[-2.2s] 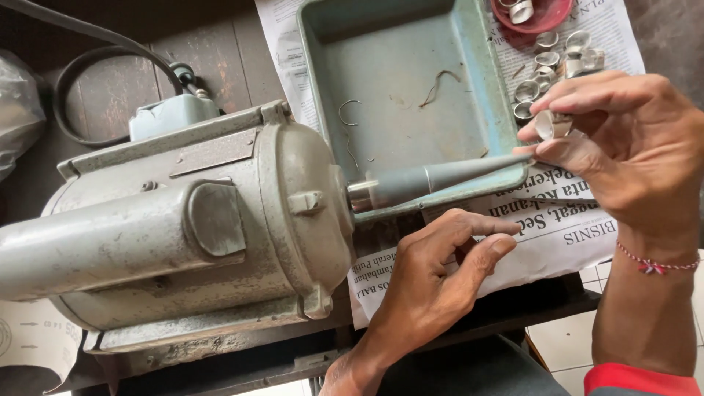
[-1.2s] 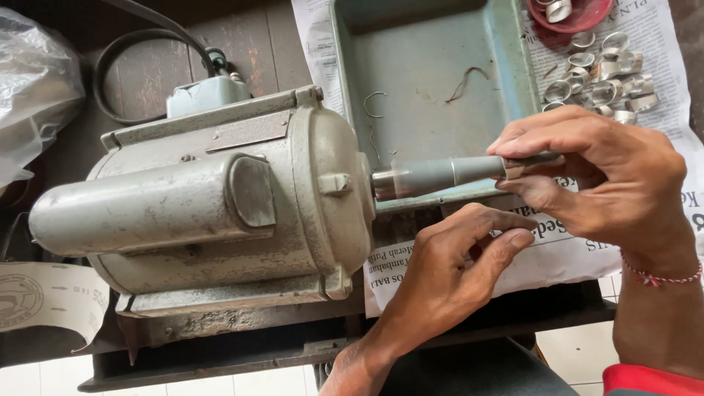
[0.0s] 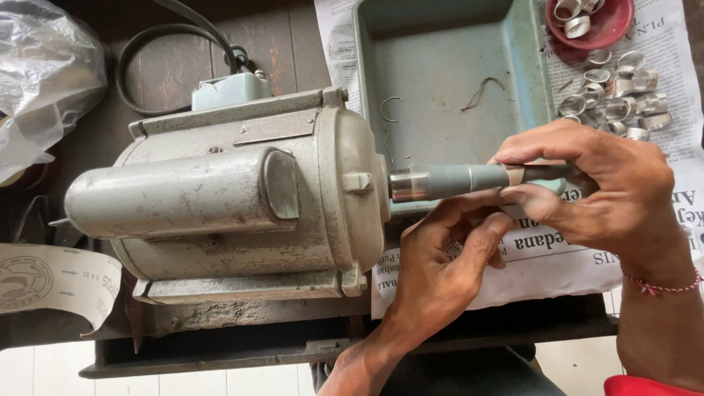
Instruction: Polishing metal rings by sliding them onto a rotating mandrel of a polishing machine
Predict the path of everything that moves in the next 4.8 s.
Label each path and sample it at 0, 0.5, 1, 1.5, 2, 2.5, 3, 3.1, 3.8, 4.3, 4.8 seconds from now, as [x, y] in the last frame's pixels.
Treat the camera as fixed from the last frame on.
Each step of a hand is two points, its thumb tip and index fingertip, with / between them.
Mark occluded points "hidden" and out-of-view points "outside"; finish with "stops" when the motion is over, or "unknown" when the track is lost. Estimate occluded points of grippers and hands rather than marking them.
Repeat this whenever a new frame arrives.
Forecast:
left hand: [502, 219]/[510, 196] [501, 219]/[508, 201] [501, 220]/[509, 199] [506, 224]/[509, 188] [492, 221]/[507, 189] [488, 220]/[503, 187] [485, 220]/[503, 195] [485, 219]/[500, 194] [487, 219]/[503, 193] [488, 218]/[505, 194] [515, 227]/[483, 197]
right hand: [512, 192]/[514, 152] [506, 186]/[513, 155] [509, 193]/[513, 154] [503, 187]/[518, 158] [502, 182]/[517, 155] [509, 183]/[518, 155] [501, 184]/[524, 161] [497, 181]/[522, 166] [492, 188]/[508, 160] [497, 182]/[506, 155] [503, 188]/[504, 156]

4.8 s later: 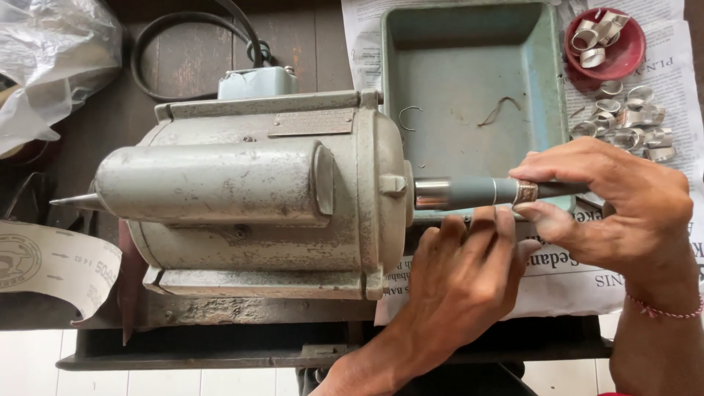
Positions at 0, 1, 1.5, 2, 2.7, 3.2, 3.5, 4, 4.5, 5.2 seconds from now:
left hand: [534, 242]/[502, 210] [525, 234]/[524, 229] [512, 230]/[515, 224] [513, 232]/[520, 219] [513, 231]/[521, 218] [514, 232]/[519, 220] [516, 232]/[520, 220] stops
right hand: [524, 203]/[526, 172] [522, 194]/[524, 169] [520, 198]/[527, 171] [518, 199]/[536, 170] [528, 195]/[535, 170] [529, 206]/[537, 170] [532, 205]/[536, 170] [527, 188]/[528, 173] [529, 185]/[522, 177] [533, 187]/[517, 188]

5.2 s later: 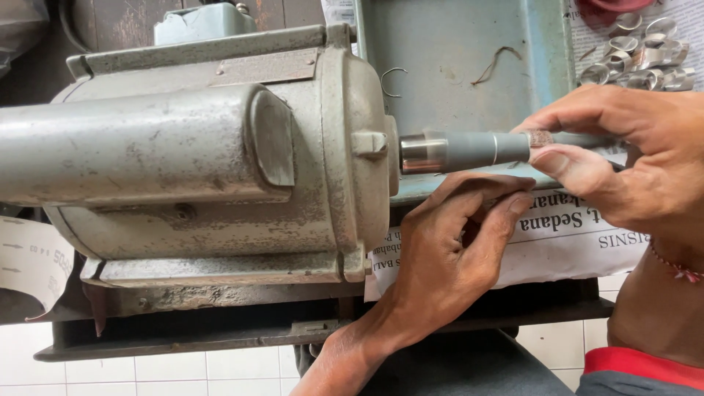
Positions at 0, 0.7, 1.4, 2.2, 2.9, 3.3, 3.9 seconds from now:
wide silver ring: [539, 140] [536, 149] [527, 151] [534, 149] [536, 149] [580, 145] [577, 225]
left hand: [521, 199]/[529, 182] [522, 201]/[532, 188] [523, 203]/[530, 195] [526, 208]/[538, 196] [531, 212]/[539, 199] [531, 212]/[539, 202] [576, 247]/[573, 196]
right hand: [538, 142]/[519, 144] [524, 166]/[542, 120] [507, 169]/[521, 122] [510, 162]/[518, 155] [513, 167]/[514, 127] [560, 155]/[580, 120] [574, 208]/[589, 212]

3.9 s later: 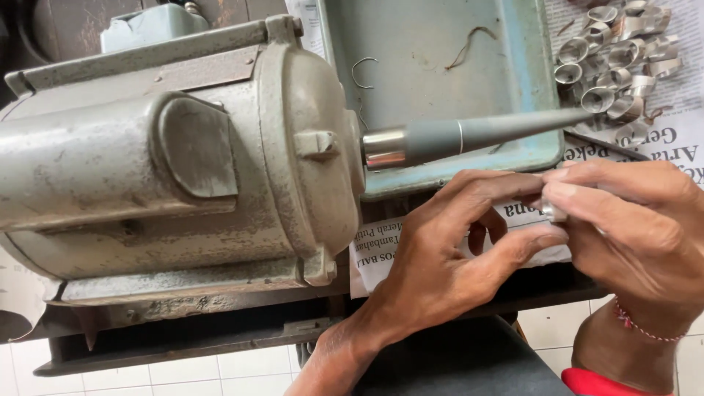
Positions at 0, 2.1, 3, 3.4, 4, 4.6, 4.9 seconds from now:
wide silver ring: [553, 210] [536, 211] [571, 165] [606, 128] [549, 131] [511, 134] [511, 133]
left hand: [550, 234]/[545, 180] [536, 240]/[547, 201] [525, 214]/[529, 170] [518, 205]/[527, 183] stops
right hand: [552, 191]/[566, 196] [645, 315]/[661, 246] [565, 181]/[595, 153] [579, 144]/[619, 110] [538, 143]/[550, 107] [502, 142]/[513, 106] [503, 153]/[513, 107]

